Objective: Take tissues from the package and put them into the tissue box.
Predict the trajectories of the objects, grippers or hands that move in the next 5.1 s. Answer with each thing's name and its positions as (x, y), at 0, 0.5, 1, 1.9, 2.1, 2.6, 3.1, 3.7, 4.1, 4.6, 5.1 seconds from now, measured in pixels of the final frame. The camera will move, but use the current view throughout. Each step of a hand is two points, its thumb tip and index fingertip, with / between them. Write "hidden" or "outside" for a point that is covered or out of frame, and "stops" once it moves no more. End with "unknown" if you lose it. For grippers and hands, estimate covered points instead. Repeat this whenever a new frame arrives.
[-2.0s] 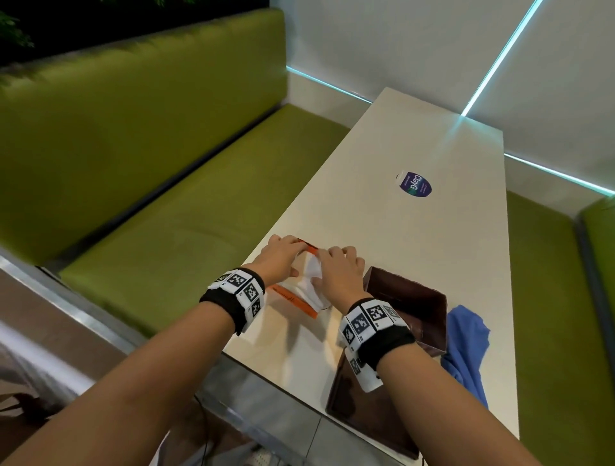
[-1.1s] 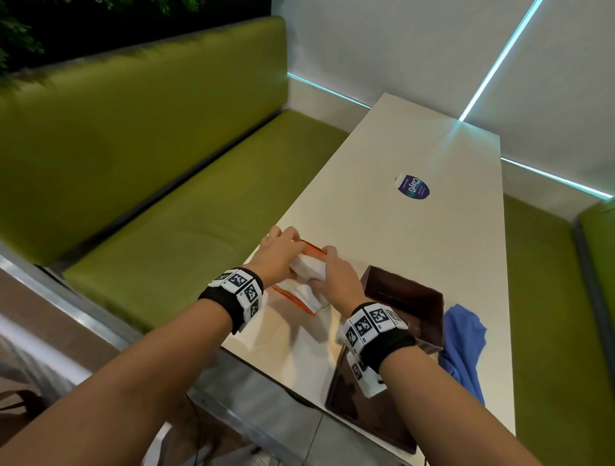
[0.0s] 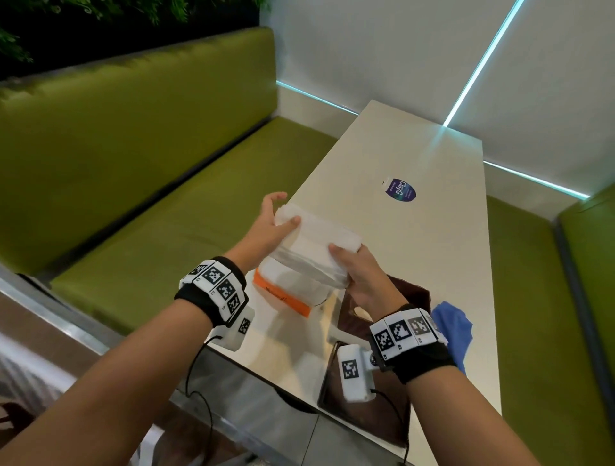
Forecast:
orange tissue package: (287, 289) (287, 289) (287, 289) (300, 286) (295, 283) (291, 282) (293, 283) (299, 289) (295, 289) (287, 279) (286, 275)
stack of white tissues: (315, 244) (408, 289) (399, 302) (387, 297) stops
stack of white tissues: (291, 281) (291, 281) (291, 281) (300, 277) (296, 276) (294, 274) (293, 281) (301, 289) (304, 277) (303, 266) (308, 246)
left hand: (300, 221)/(289, 198) (376, 276)/(382, 273) (378, 309)/(371, 301) (290, 249)/(303, 252) (294, 259)/(300, 259) (292, 252)/(297, 250) (298, 265)/(296, 263) (301, 269)/(303, 266) (291, 283)/(301, 270) (286, 273)/(297, 248) (285, 254)/(296, 217)
right hand: (327, 244)/(337, 241) (417, 289)/(435, 279) (404, 308)/(410, 297) (313, 288)/(311, 286) (304, 286)/(308, 287) (310, 285)/(309, 282) (299, 295)/(299, 293) (306, 284)/(308, 273) (297, 286)/(311, 274) (302, 270)/(313, 263) (312, 254)/(323, 240)

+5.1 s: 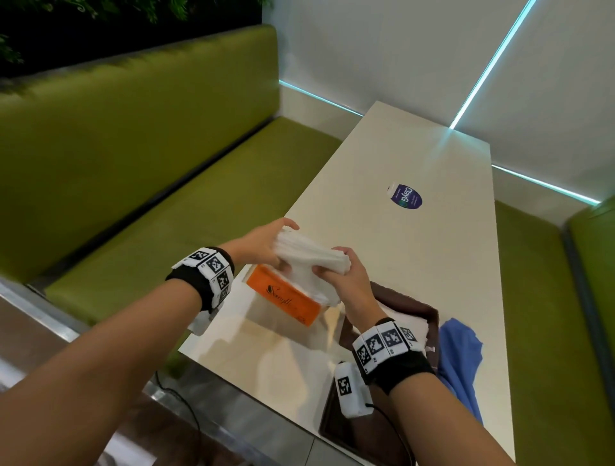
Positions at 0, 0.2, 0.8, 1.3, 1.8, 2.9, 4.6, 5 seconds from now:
orange tissue package: (285, 293) (287, 291) (282, 279) stops
stack of white tissues: (309, 260) (307, 256) (329, 241) (363, 259) (397, 283) (410, 306) (400, 316) (402, 318)
left hand: (285, 268)/(297, 229) (288, 272)/(294, 223) (307, 226)/(300, 206) (338, 227)/(325, 212) (372, 251)/(353, 238) (369, 279)/(366, 281) (374, 318)/(374, 302) (381, 308)/(380, 288)
right hand: (314, 271)/(326, 255) (317, 270)/(326, 256) (343, 243)/(349, 228) (392, 251)/(372, 249) (434, 264)/(419, 269) (470, 304)/(469, 295) (418, 328)/(432, 317) unknown

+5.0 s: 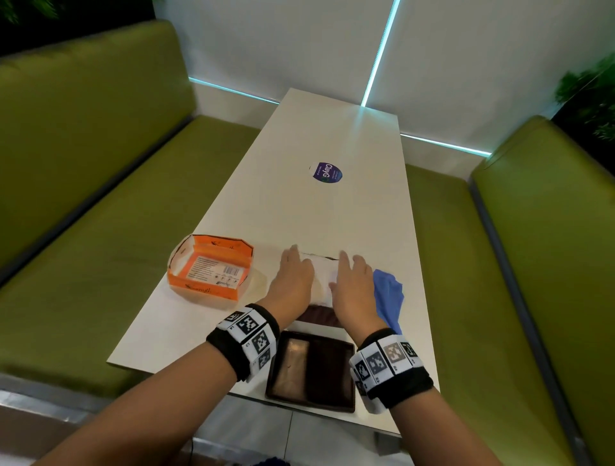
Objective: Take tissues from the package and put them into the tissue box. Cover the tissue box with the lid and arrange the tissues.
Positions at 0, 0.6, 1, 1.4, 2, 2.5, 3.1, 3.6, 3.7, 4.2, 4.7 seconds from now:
dark brown tissue box lid: (311, 371) (311, 371) (311, 371) (311, 371) (309, 370) (316, 358) (317, 277) stops
left hand: (303, 271)/(302, 254) (294, 286)/(304, 275) (285, 282)/(304, 264) (281, 280)/(299, 268) (286, 401)/(287, 386) (275, 360)/(281, 350) (295, 260)/(289, 243) (302, 262)/(286, 251) (303, 262)/(287, 251) (302, 260)/(289, 255) (301, 255)/(290, 258)

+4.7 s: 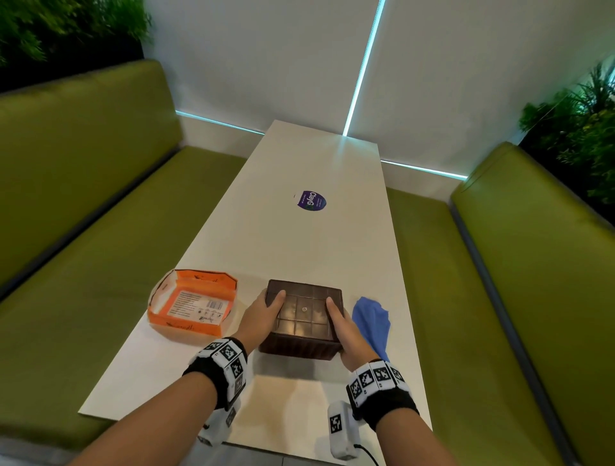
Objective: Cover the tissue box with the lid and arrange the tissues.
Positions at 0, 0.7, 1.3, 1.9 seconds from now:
stack of white tissues: hidden hidden (316, 319) (301, 306)
brown woven tissue box: (302, 332) (303, 336) (312, 361) (297, 326)
dark brown tissue box lid: (304, 310) (306, 328) hidden hidden
left hand: (285, 287)/(275, 289) (292, 305)/(270, 285) (294, 402)/(294, 324) (268, 307)/(277, 291)
right hand: (323, 296)/(320, 300) (347, 302)/(333, 309) (354, 317)/(336, 328) (329, 309)/(325, 298)

